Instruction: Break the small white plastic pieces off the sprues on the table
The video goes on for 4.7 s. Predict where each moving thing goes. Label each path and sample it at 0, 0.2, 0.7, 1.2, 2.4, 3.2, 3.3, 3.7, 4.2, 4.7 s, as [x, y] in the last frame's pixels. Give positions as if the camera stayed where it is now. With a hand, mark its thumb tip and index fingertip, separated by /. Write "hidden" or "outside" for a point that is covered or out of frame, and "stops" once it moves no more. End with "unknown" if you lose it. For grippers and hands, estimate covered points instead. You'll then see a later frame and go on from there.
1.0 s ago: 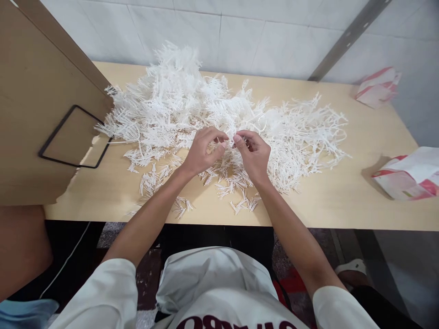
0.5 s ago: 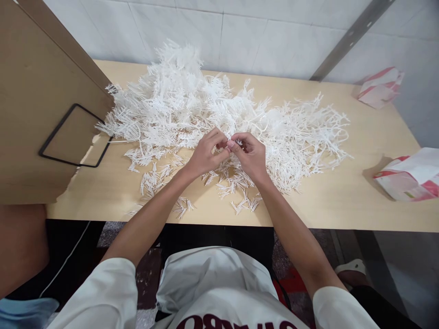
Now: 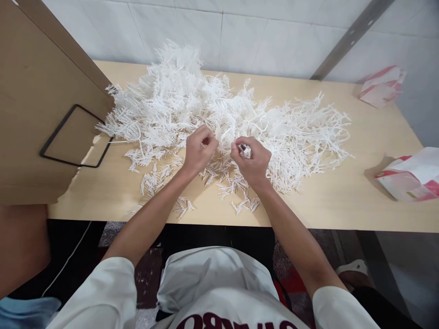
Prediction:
white branched plastic sprue: [221, 142] [226, 141] [227, 146] [230, 144] [232, 142] [222, 138] [223, 139] [220, 144] [215, 142] [220, 151]
left hand: [216, 141]/[211, 147] [223, 145]/[225, 142] [227, 150]/[223, 155] [225, 154]/[228, 153] [237, 153]/[235, 144] [231, 142]/[231, 140] [233, 143]/[231, 144] [228, 147]/[226, 150] [226, 142]/[226, 145] [228, 146]/[224, 149]
right hand: [234, 144]/[232, 144] [236, 139]/[239, 136] [231, 144]/[228, 146] [237, 137]/[234, 137] [237, 144]/[237, 120] [234, 139]/[233, 134] [234, 139]/[233, 136] [232, 145]/[233, 146] [245, 136]/[237, 132] [229, 147]/[230, 145]

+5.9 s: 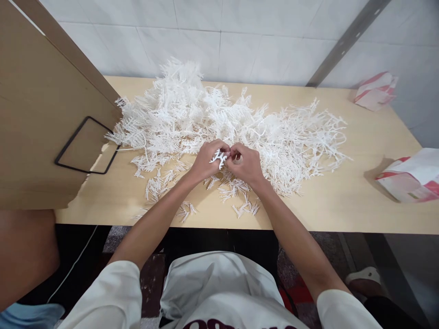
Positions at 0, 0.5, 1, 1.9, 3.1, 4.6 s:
white branched plastic sprue: [221, 156] [226, 163] [215, 149] [209, 146] [221, 152] [222, 159]
left hand: [224, 156]/[227, 156] [223, 164]/[227, 162] [219, 149]/[221, 146] [220, 139]/[215, 142] [228, 142]/[224, 146] [222, 158]/[229, 152]
right hand: [229, 158]/[231, 158] [231, 165]/[238, 164] [239, 155]/[241, 156] [230, 150]/[228, 157] [227, 153]/[224, 162] [231, 150]/[227, 148]

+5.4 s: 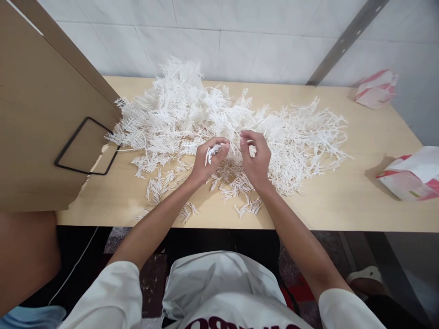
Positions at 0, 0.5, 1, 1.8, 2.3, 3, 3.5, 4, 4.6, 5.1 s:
white branched plastic sprue: [214, 152] [220, 155] [225, 160] [220, 153] [220, 153] [223, 166] [226, 163] [227, 165] [231, 164] [224, 161]
left hand: [231, 145]/[230, 146] [223, 153]/[228, 149] [227, 158]/[230, 158] [223, 152]/[228, 148] [232, 151]/[235, 147] [232, 158]/[234, 154] [226, 153]/[227, 152] [227, 154]/[229, 153] [230, 156]/[228, 157] [221, 151]/[222, 152]
right hand: [242, 141]/[239, 137] [232, 150]/[227, 147] [229, 154]/[232, 160] [227, 149]/[229, 150] [234, 150]/[234, 147] [234, 155]/[235, 155] [232, 155]/[233, 154] [234, 156]/[233, 153] [235, 156]/[234, 156] [239, 153]/[237, 157]

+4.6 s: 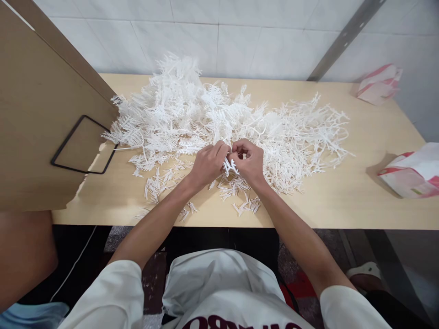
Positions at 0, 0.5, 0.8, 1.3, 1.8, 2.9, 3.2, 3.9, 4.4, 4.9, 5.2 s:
white branched plastic sprue: [230, 163] [223, 159] [218, 152] [218, 150] [218, 146] [229, 145] [225, 144] [229, 143] [226, 147] [228, 149] [227, 153]
left hand: [229, 154]/[227, 155] [220, 149]/[221, 150] [225, 144]/[228, 141] [231, 148]/[228, 146] [230, 146]/[223, 143] [218, 133]/[235, 138] [207, 126]/[225, 138] [229, 146]/[230, 146] [226, 148]/[226, 147] [228, 150]/[228, 150] [229, 152]/[229, 152]
right hand: [234, 155]/[233, 154] [238, 151]/[236, 156] [231, 144]/[227, 143] [231, 150]/[232, 157] [234, 151]/[237, 157] [235, 141]/[231, 148] [230, 145]/[233, 142] [232, 145]/[225, 137] [230, 148]/[224, 142] [231, 151]/[230, 147] [232, 152]/[230, 151]

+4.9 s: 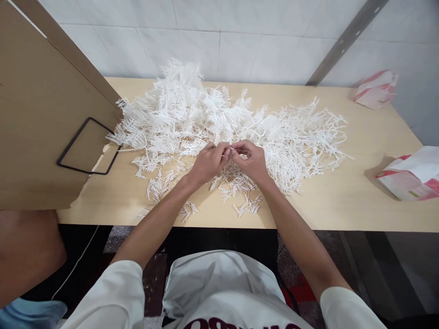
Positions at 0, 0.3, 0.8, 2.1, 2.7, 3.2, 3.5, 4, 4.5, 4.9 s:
white branched plastic sprue: [230, 151] [228, 155] [226, 157] [219, 147] [225, 148] [214, 143] [223, 148] [223, 153] [211, 140] [221, 149]
left hand: [230, 152]/[230, 152] [231, 154]/[231, 154] [226, 153]/[227, 156] [221, 145]/[220, 146] [226, 147]/[227, 148] [216, 136]/[215, 139] [226, 145]/[225, 146] [223, 152]/[225, 151] [213, 132]/[210, 135] [223, 145]/[221, 145]
right hand: [233, 153]/[231, 149] [234, 154]/[232, 153] [239, 153]/[239, 154] [243, 156]/[244, 163] [226, 153]/[225, 151] [233, 151]/[230, 152] [227, 152]/[225, 148] [226, 158]/[228, 158] [223, 153]/[226, 156] [223, 154]/[224, 155]

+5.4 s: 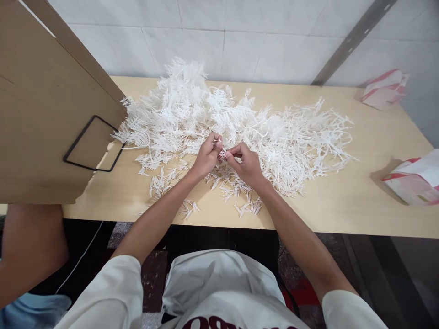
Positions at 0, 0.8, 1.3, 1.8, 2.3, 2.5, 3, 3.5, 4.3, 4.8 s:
white branched plastic sprue: [222, 149] [223, 150] [224, 150] [225, 150] [225, 151] [198, 137] [222, 144] [224, 149] [219, 140] [249, 146]
left hand: [224, 139]/[221, 145] [225, 141]/[222, 146] [228, 141]/[223, 147] [232, 144]/[227, 149] [230, 144]/[226, 148] [202, 124]/[200, 128] [231, 140]/[224, 139] [229, 140]/[223, 144] [210, 125]/[215, 129] [224, 140]/[224, 127]
right hand: [226, 154]/[230, 156] [230, 156]/[229, 157] [230, 157]/[233, 157] [233, 158]/[239, 159] [233, 162]/[241, 168] [240, 164]/[246, 170] [227, 151]/[228, 146] [228, 152]/[231, 154] [241, 146]/[233, 147] [255, 136]/[237, 138]

